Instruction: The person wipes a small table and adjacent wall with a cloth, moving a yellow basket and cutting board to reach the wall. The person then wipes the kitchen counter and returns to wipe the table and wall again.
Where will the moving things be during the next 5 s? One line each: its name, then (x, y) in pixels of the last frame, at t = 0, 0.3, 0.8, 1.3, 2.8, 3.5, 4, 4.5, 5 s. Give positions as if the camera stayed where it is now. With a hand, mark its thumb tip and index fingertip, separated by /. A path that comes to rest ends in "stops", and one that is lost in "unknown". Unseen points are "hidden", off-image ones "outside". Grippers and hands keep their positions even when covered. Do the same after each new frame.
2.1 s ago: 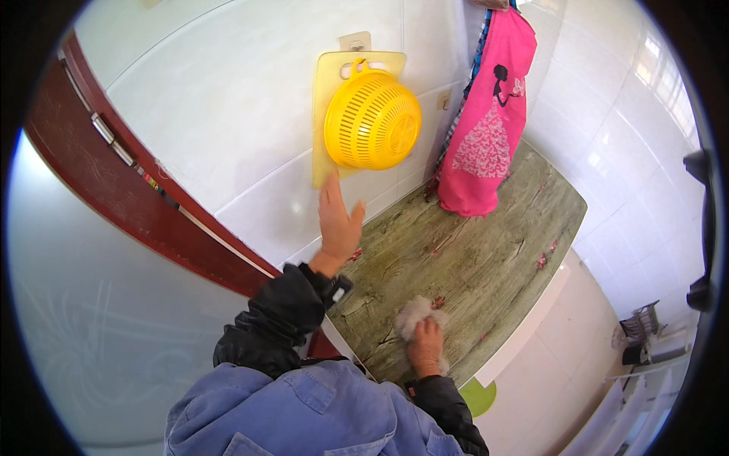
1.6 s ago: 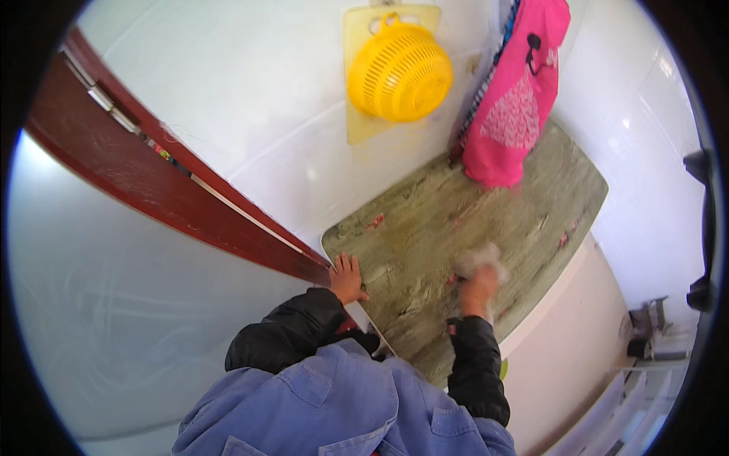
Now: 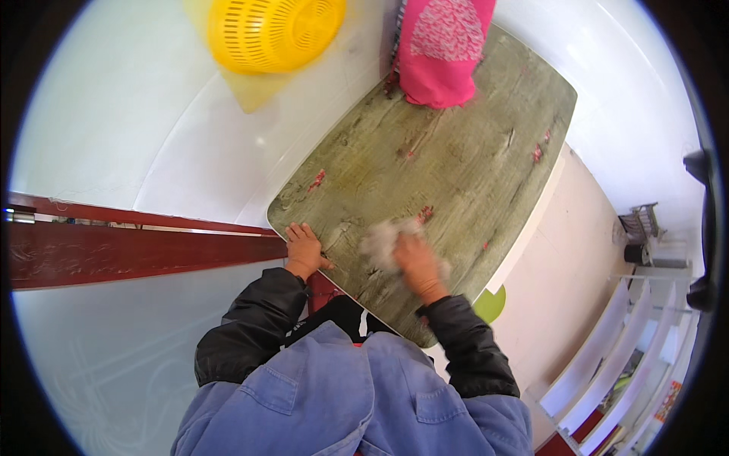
grey-white wiping cloth: (391, 241) (470, 212) (466, 257) (460, 273) (490, 372) (443, 278) (483, 208) (511, 168) (517, 182)
left hand: (332, 269)/(303, 224) (327, 266)/(299, 220) (326, 261)/(300, 217) (387, 304)/(374, 263) (417, 311)/(395, 270) (422, 319)/(399, 280) (422, 325)/(399, 286) (413, 333)/(390, 291) (416, 330)/(394, 288)
right hand: (410, 250)/(407, 240) (466, 232)/(468, 221) (466, 275)/(467, 265) (463, 292)/(463, 281) (489, 384)/(494, 371) (452, 290)/(447, 283) (485, 223)/(484, 219) (523, 181)/(519, 172) (527, 197)/(525, 188)

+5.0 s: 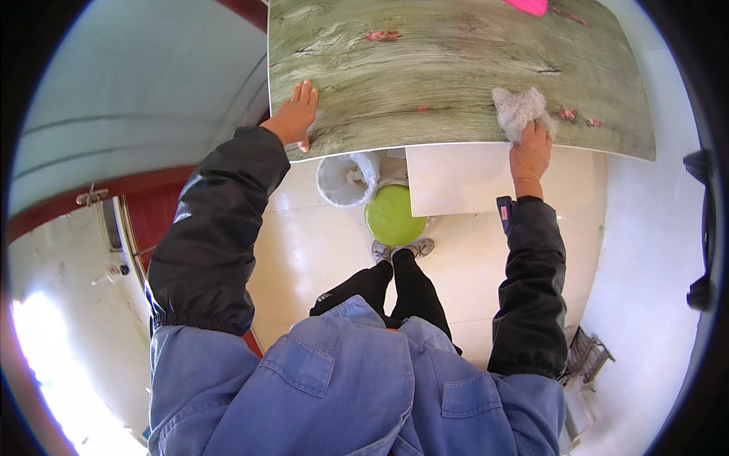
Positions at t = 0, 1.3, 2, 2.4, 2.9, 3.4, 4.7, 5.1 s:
grey-white wiping cloth: (522, 112) (488, 107) (489, 98) (488, 97) (491, 93) (490, 94) (491, 90) (358, 108)
left hand: (300, 148)/(313, 90) (337, 302)/(332, 288) (325, 323)/(319, 313) (327, 312)/(320, 301) (328, 321)/(323, 312) (324, 321)/(318, 313) (324, 325)/(317, 318) (320, 318)/(314, 310)
right hand: (521, 139)/(526, 125) (495, 131)/(491, 109) (499, 120)/(496, 99) (499, 119)/(495, 99) (503, 117)/(499, 97) (500, 119)/(496, 98) (503, 109)/(500, 96) (380, 122)/(365, 105)

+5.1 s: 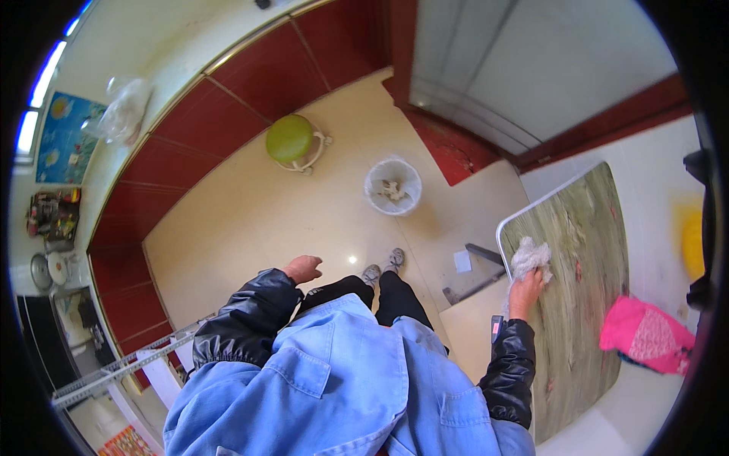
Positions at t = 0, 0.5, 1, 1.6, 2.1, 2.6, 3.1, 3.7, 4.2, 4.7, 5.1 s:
grey-white wiping cloth: (530, 259) (530, 227) (537, 222) (542, 222) (542, 243) (466, 193) (366, 213) (338, 211) (339, 224) (326, 183) (283, 123)
left hand: (319, 275)/(320, 262) (303, 284)/(300, 275) (292, 273)/(288, 265) (292, 284)/(289, 279) (267, 261)/(265, 256) (244, 249)/(243, 246) (210, 247)/(210, 243) (208, 241)/(210, 237) (207, 242)/(209, 238) (205, 253)/(206, 252) (209, 246)/(210, 245)
right hand: (524, 278)/(533, 265) (527, 246)/(533, 230) (532, 238)/(538, 227) (535, 236)/(540, 228) (526, 246)/(531, 240) (458, 207)/(466, 200) (358, 229)/(367, 219) (332, 225)/(340, 213) (332, 239)/(340, 226) (324, 200)/(329, 185) (283, 136)/(286, 121)

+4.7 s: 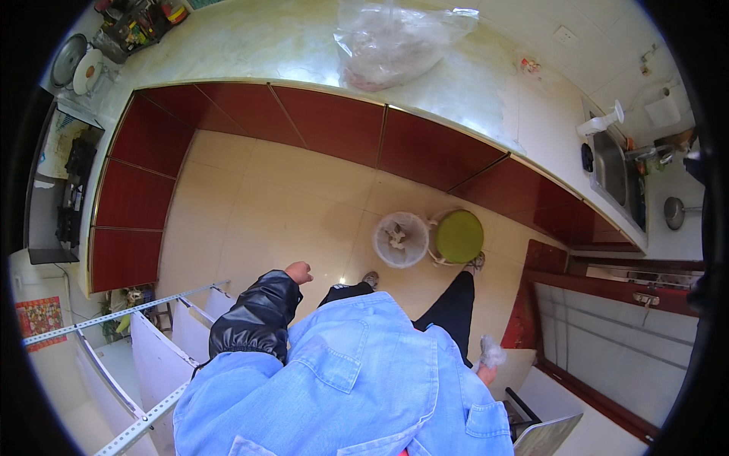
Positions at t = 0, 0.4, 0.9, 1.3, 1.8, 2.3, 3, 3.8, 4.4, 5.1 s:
grey-white wiping cloth: (491, 352) (518, 298) (526, 138) (517, 138) (519, 137) (521, 135) (522, 136) (524, 142) (522, 145) (523, 149)
left hand: (311, 279)/(307, 272) (328, 284)/(324, 276) (356, 321)/(347, 315) (358, 334)/(350, 329) (355, 338)/(347, 334) (355, 339)/(349, 337) (347, 339)/(340, 336) (355, 338)/(350, 338) (339, 317)/(331, 315) (323, 293)/(317, 290)
right hand: (481, 363)/(490, 355) (511, 310)/(519, 299) (535, 150)/(534, 139) (526, 153)/(523, 147) (528, 149)/(528, 144) (529, 146)/(528, 141) (530, 148)/(531, 143) (534, 156)/(532, 147) (530, 156)/(528, 146) (529, 163)/(528, 155)

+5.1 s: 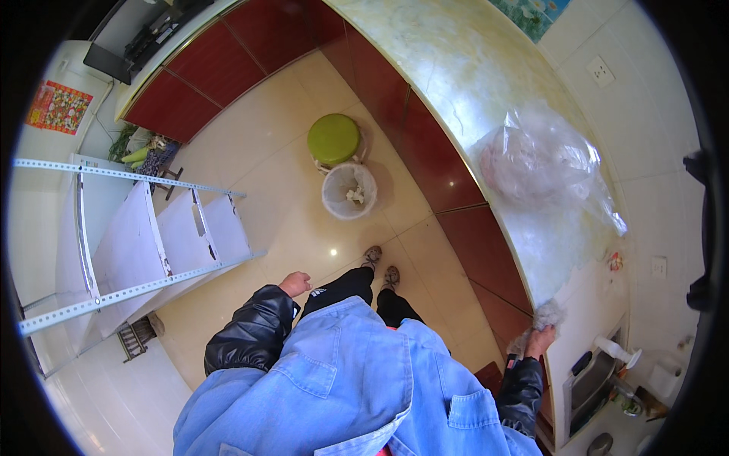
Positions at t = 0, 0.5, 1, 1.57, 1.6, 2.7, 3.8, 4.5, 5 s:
grey-white wiping cloth: (548, 316) (543, 317) (540, 313) (508, 373) (494, 380) (328, 375) outside outside outside
left hand: (311, 287)/(308, 279) (311, 275)/(309, 266) (313, 253)/(313, 243) (365, 221)/(367, 213) (371, 221)/(373, 213) (453, 333)/(456, 327) (448, 406)/(450, 401) outside outside
right hand: (541, 330)/(547, 323) (535, 335)/(543, 327) (529, 325)/(537, 319) (498, 371)/(501, 370) (486, 383)/(489, 382) (324, 378)/(321, 377) outside outside outside

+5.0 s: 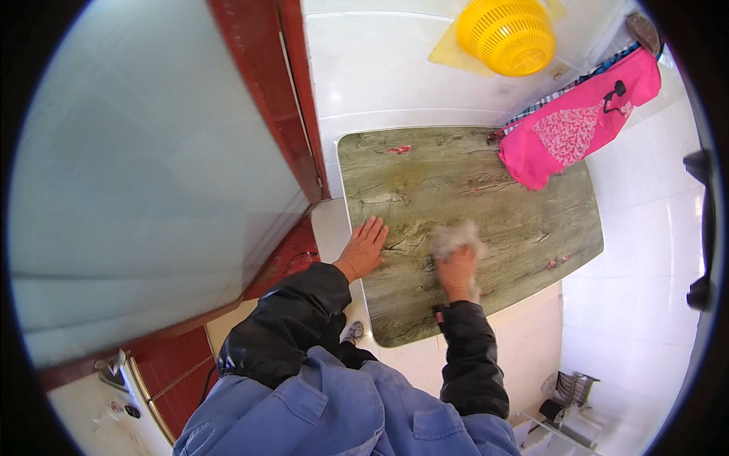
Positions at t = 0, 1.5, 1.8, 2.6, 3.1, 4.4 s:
grey-white wiping cloth: (458, 242) (473, 196) (421, 242) (481, 282) (426, 310) (524, 265)
left hand: (382, 258)/(384, 227) (391, 254)/(389, 217) (386, 249)/(383, 216) (395, 265)/(371, 226) (400, 263)/(376, 225) (422, 301)/(397, 258)
right hand: (444, 259)/(455, 247) (471, 211)/(478, 199) (424, 260)/(426, 250) (490, 291)/(491, 286) (435, 322)/(436, 315) (520, 274)/(523, 269)

